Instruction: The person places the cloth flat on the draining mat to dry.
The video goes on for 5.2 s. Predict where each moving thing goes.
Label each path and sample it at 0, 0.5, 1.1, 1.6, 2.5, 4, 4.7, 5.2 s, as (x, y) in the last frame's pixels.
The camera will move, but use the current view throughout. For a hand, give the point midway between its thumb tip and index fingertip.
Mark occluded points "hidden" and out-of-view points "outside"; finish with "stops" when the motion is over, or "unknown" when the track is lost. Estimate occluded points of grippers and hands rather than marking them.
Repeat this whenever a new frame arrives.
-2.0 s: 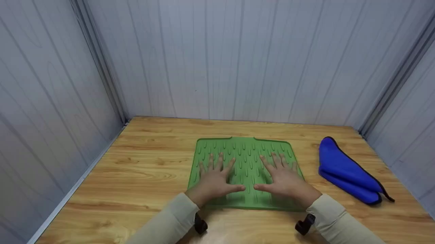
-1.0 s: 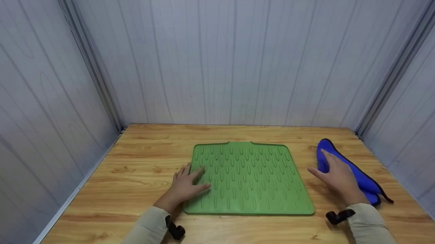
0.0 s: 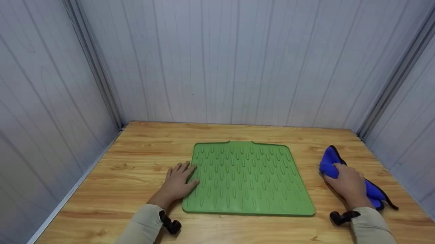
blue cloth with black trim: (349, 176) (349, 176) (347, 175) (341, 170) (330, 169) (319, 167) (308, 159) (294, 157)
right hand: (325, 168) (326, 169) (322, 166) (326, 160) (328, 152) (325, 145) (317, 134) (301, 132)

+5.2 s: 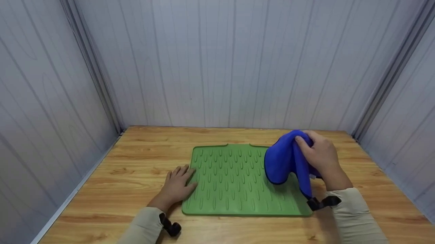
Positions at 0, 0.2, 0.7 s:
blue cloth with black trim: (290, 158) (285, 157) (270, 155)
right hand: (297, 134) (290, 133) (276, 131)

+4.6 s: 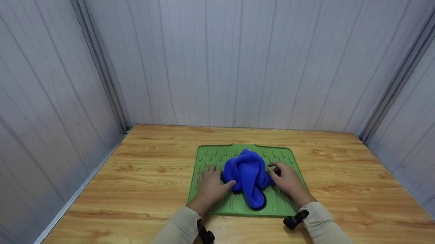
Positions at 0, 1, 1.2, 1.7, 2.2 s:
left hand: (225, 174) (200, 164) stops
right hand: (265, 167) (287, 160) (289, 160) (284, 162) (284, 165)

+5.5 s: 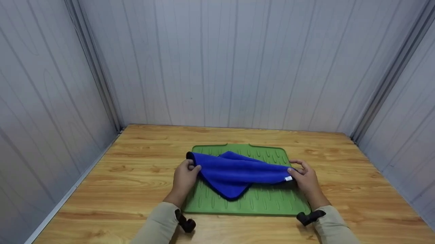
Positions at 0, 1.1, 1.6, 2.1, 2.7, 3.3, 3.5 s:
blue cloth with black trim: (236, 173) (237, 173) (237, 175) (239, 177) stops
left hand: (196, 164) (200, 169) (210, 171) (206, 167) (205, 170) (204, 158) (203, 157)
right hand: (286, 164) (281, 166) (275, 169) (277, 172) (273, 176) (260, 159) (268, 158)

